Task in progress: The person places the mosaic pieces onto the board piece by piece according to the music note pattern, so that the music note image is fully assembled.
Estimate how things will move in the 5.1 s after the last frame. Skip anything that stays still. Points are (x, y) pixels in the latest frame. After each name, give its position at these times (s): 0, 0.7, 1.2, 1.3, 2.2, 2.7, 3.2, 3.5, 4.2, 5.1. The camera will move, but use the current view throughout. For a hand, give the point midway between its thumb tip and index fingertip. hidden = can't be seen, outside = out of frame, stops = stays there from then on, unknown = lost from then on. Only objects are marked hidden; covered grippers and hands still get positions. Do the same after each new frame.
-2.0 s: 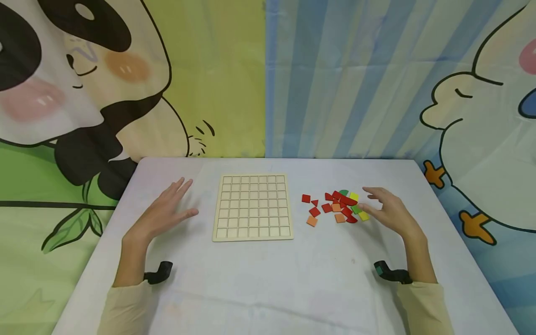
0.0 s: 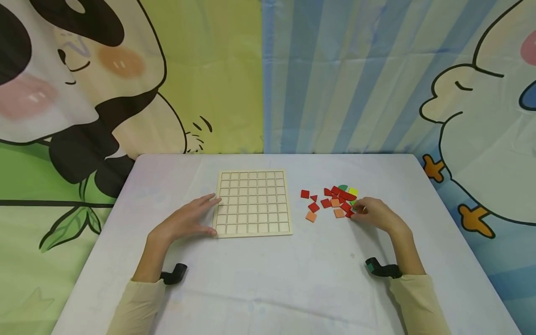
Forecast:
red quarter-circle mosaic piece: (350, 215) (352, 211) (352, 210) (351, 210) (351, 209) (353, 205) (342, 205) (340, 204) (301, 206) (256, 223)
right hand: (351, 216) (346, 216) (347, 215) (347, 215) (347, 215) (350, 209) (340, 210) (336, 209) (297, 211) (252, 228)

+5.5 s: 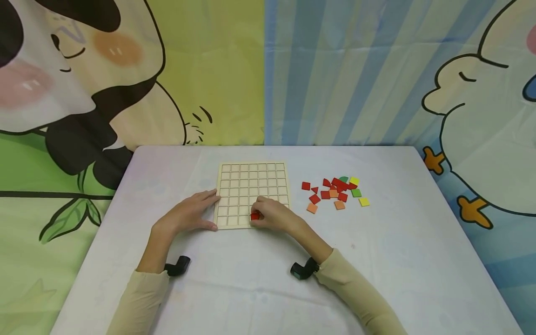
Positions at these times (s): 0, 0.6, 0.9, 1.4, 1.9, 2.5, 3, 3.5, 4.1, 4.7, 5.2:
right hand: (249, 221) (248, 221) (249, 222) (248, 224) (248, 224) (260, 203) (285, 189) (343, 169) (357, 179) stops

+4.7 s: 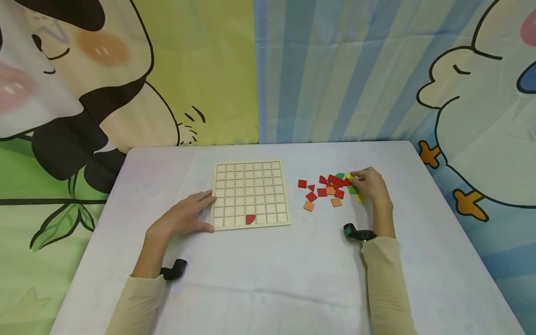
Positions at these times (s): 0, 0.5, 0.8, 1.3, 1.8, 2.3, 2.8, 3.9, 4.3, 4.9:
yellow square mosaic piece: (349, 176) (351, 174) (355, 173) (331, 156) (249, 195) (237, 214) (239, 218) stops
right hand: (350, 178) (352, 177) (355, 174) (328, 160) (248, 199) (234, 218) (235, 222) (234, 222) (304, 170) (324, 177)

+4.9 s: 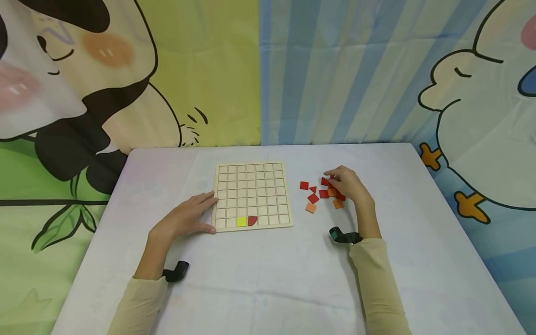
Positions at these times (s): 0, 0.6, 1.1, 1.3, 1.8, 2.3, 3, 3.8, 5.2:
red quarter-circle mosaic piece: (325, 181) (320, 180) (317, 181) (315, 181) (316, 180) (244, 205) (230, 220) stops
right hand: (326, 178) (320, 182) (315, 183) (315, 183) (316, 184) (247, 210) (231, 226) (230, 225) (312, 182)

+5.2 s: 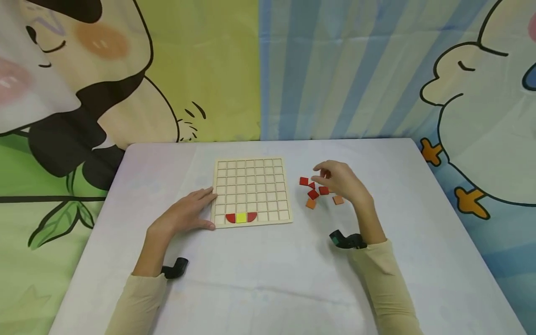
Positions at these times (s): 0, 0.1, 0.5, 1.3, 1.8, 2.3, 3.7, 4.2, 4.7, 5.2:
right hand: (311, 178) (328, 178) (363, 192) (363, 193) (361, 194) (361, 195) (348, 192) (337, 200) stops

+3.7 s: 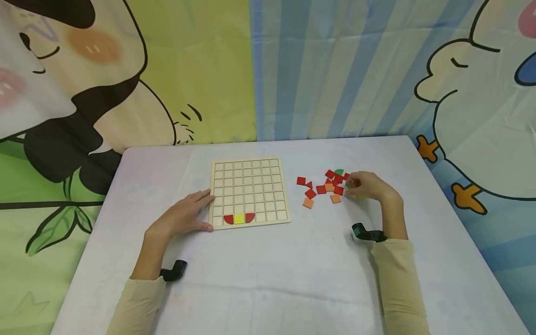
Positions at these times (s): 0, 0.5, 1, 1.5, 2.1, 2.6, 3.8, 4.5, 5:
orange square mosaic piece: (336, 198) (336, 198) (336, 198) (335, 198) (334, 196) (335, 192) (338, 185) (289, 192) (274, 195)
right hand: (345, 191) (335, 199) (335, 199) (334, 200) (334, 199) (335, 196) (336, 186) (285, 195) (269, 198)

